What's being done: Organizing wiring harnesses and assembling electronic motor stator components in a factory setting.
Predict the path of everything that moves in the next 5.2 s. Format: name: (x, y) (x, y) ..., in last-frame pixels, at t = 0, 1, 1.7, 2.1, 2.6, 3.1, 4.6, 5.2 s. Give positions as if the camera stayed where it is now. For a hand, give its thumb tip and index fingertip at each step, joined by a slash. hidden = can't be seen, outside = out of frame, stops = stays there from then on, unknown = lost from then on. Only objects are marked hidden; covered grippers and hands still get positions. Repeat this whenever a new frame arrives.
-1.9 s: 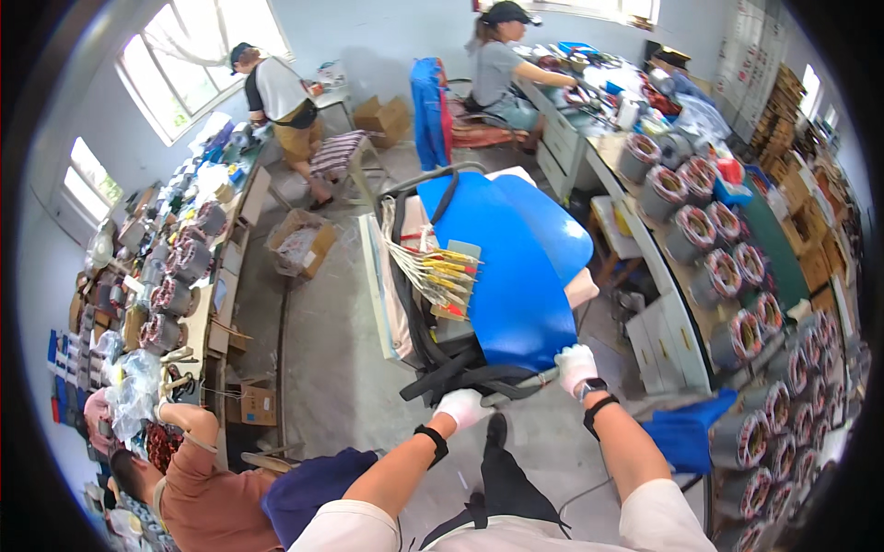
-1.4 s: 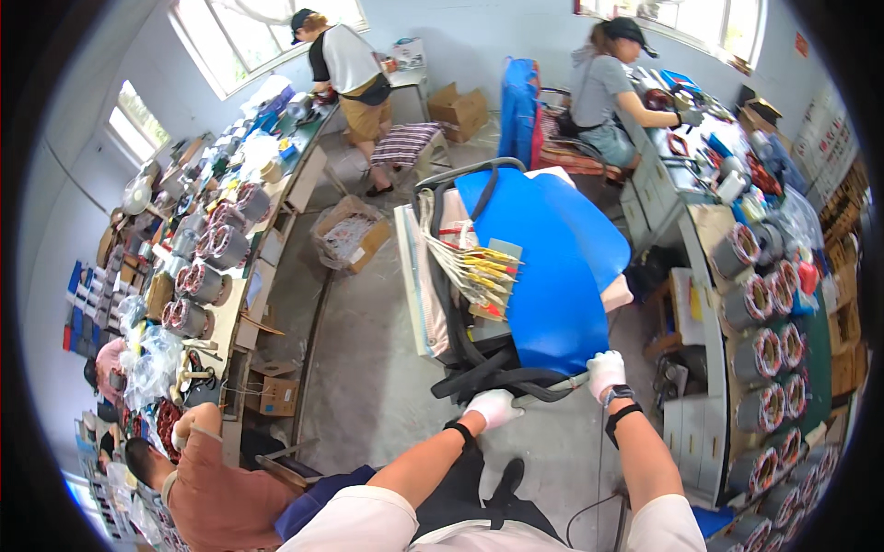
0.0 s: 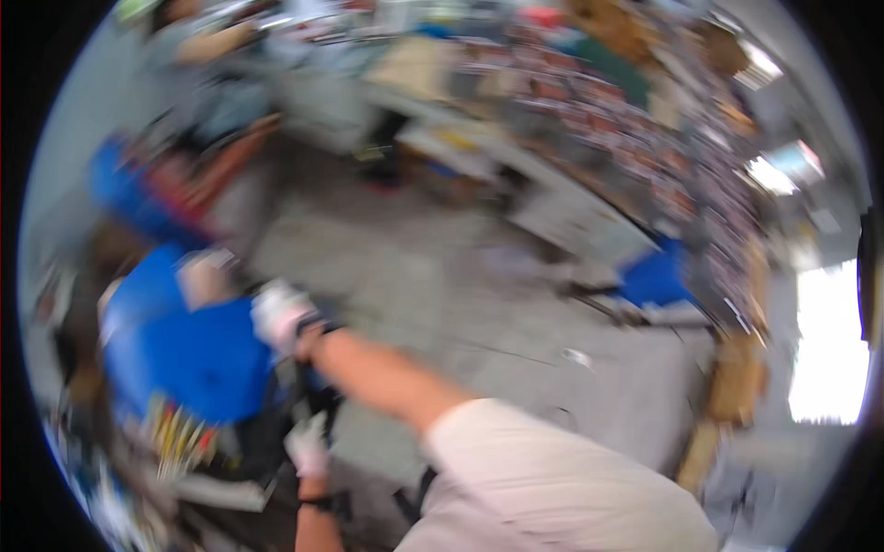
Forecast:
cart with tester and blue cover: (200, 373) (221, 336) (201, 333) stops
left hand: (331, 403)/(333, 410) (379, 486)/(373, 484) outside/(395, 549) outside outside outside outside (196, 522)/(200, 520)
right hand: (296, 309)/(297, 308) (293, 242)/(295, 243) (195, 316)/(176, 304) (216, 506)/(210, 507) (235, 536)/(233, 531) (262, 531)/(260, 525) (159, 489)/(155, 479) (161, 489)/(155, 478)

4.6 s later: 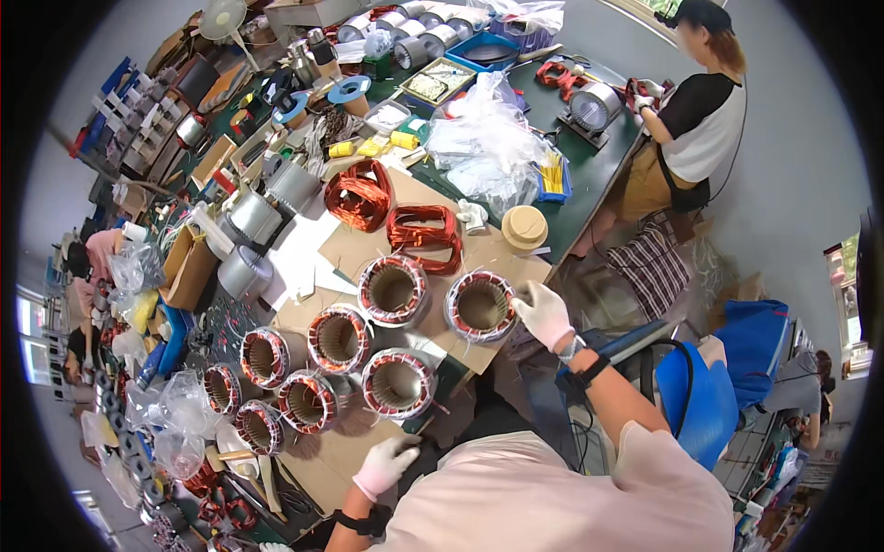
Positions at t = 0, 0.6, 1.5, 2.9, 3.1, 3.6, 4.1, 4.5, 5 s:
wound motor stator: (481, 306) (484, 312) (493, 321) (510, 287) stops
copper wire coil bundle: (424, 237) (424, 237) (424, 237) (422, 231) (429, 233) (423, 239) (426, 202) (423, 170) (416, 168)
left hand: (407, 452)/(407, 440) (473, 382)/(442, 354) (470, 328)/(453, 318) (362, 449)/(360, 439) (357, 451)/(355, 442) (371, 466)/(377, 460) (366, 478)/(371, 473) (384, 511)/(388, 506) (376, 487)/(382, 484)
right hand: (512, 308)/(522, 301) (503, 303)/(517, 295) (503, 302)/(504, 286) (430, 256)/(425, 232) (430, 262)/(424, 243) (424, 271)/(426, 254) (428, 197)/(431, 195) (432, 181)/(423, 176) (392, 250)/(387, 240)

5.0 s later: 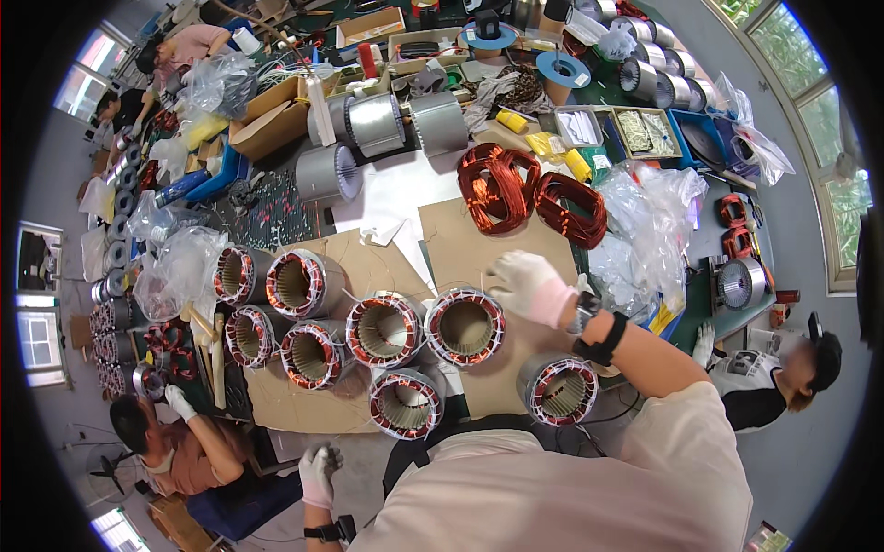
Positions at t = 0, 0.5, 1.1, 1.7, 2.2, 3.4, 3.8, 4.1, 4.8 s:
wound motor stator: (464, 327) (468, 323) (526, 307) (524, 309) (524, 309) (546, 274) stops
wound motor stator: (384, 330) (384, 330) (384, 330) (384, 330) (384, 330) (384, 330) (384, 330) (388, 329) (405, 332)
left hand: (322, 450)/(327, 445) (330, 432)/(335, 426) (340, 462)/(342, 459) (337, 450)/(338, 448) (343, 456)/(345, 455) (348, 443)/(349, 439) (342, 404)/(340, 396) (339, 404)/(340, 397) (330, 425)/(334, 423)
right hand: (494, 288)/(496, 271) (464, 292)/(454, 286) (550, 311)/(569, 302) (558, 341)/(568, 321) (568, 325)/(576, 320) (566, 257)/(575, 247) (422, 313)/(441, 295) (406, 306)/(419, 286) (425, 318)/(434, 310)

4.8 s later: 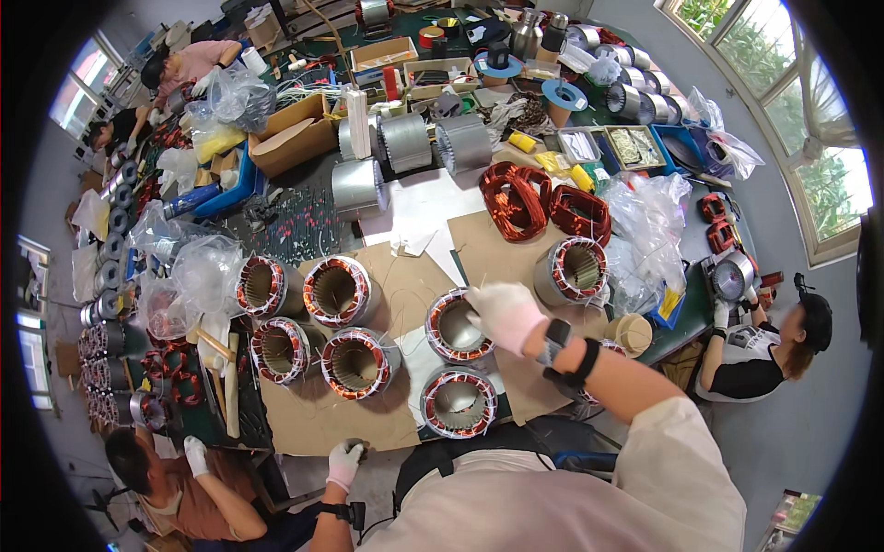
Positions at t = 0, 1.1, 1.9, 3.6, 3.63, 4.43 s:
wound motor stator: (461, 326) (475, 300) stops
left hand: (358, 446)/(362, 444) (362, 448)/(366, 447) (360, 459)/(363, 458) (361, 447)/(365, 446) (361, 446)/(365, 445) (419, 435)/(433, 419)
right hand: (474, 315)/(481, 307) (498, 294)/(516, 297) (508, 222)/(501, 223) (522, 294)/(517, 298) (532, 285)/(527, 291) (481, 422)/(498, 400)

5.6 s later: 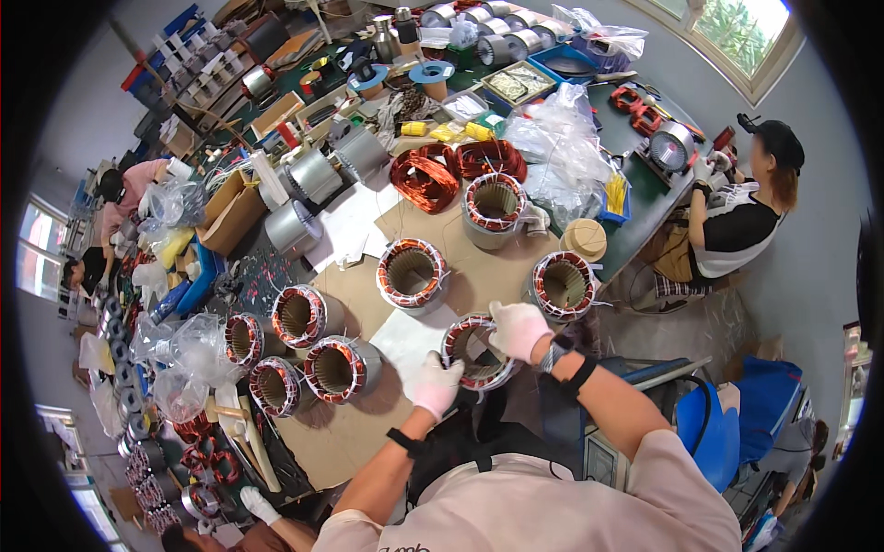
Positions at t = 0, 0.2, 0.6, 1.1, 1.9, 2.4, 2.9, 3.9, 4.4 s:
wound motor stator: (479, 351) (490, 334) (496, 329) stops
wound motor stator: (340, 368) (340, 368) (340, 368) (340, 368) (341, 367) (342, 367) (385, 394) (396, 400) (396, 400)
left hand: (457, 363)/(439, 370) (478, 357)/(463, 364) (457, 371)/(459, 374) (393, 437)/(397, 435) (339, 393)/(322, 380) (338, 376)/(324, 375) (365, 381)/(358, 368) (313, 355)/(323, 351) (311, 368)/(298, 354)
right hand: (496, 332)/(499, 320) (497, 310)/(492, 302) (520, 248)/(514, 251) (596, 335)/(585, 325) (377, 355)/(389, 334) (358, 345)/(356, 326) (408, 399)/(430, 387) (498, 433)/(496, 417) (333, 304)/(350, 294)

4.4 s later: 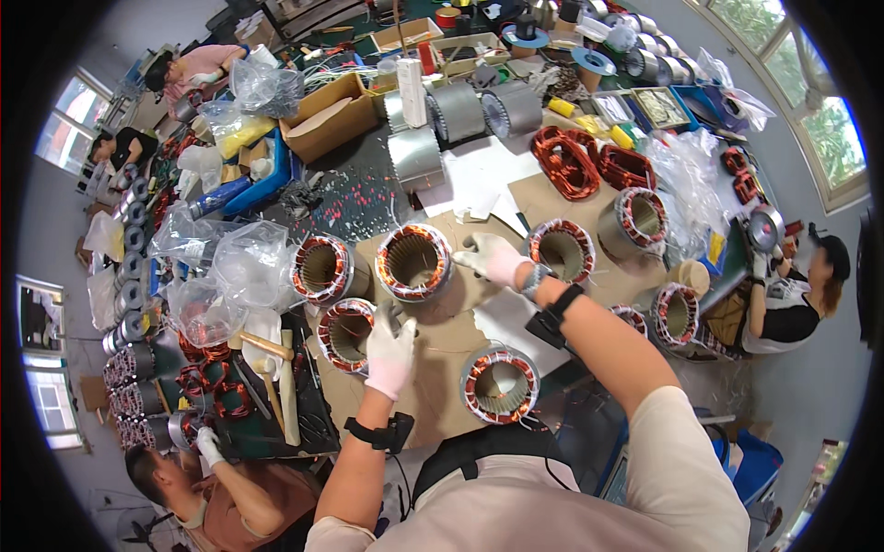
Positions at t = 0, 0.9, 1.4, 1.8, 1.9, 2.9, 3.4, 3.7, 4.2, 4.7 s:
wound motor stator: (414, 264) (462, 267) (453, 275) stops
wound motor stator: (351, 335) (351, 335) (351, 335) (358, 334) (358, 334) (380, 396) (389, 420) (381, 419) stops
left hand: (404, 325)/(389, 304) (431, 273)/(420, 274) (381, 418)/(375, 405) (342, 335)/(331, 329) (348, 331)/(331, 322) (363, 400)/(348, 395) (409, 399)/(411, 368) (376, 369)/(383, 370) (330, 308)/(316, 288) (302, 278)/(311, 279)
right hand: (455, 260)/(469, 254) (477, 271)/(498, 264) (483, 364)/(479, 350) (410, 385)/(422, 371) (399, 366)/(417, 356) (402, 397)/(425, 388) (407, 437)/(438, 421) (428, 467)/(432, 464) (398, 342)/(406, 322) (357, 262)/(375, 257)

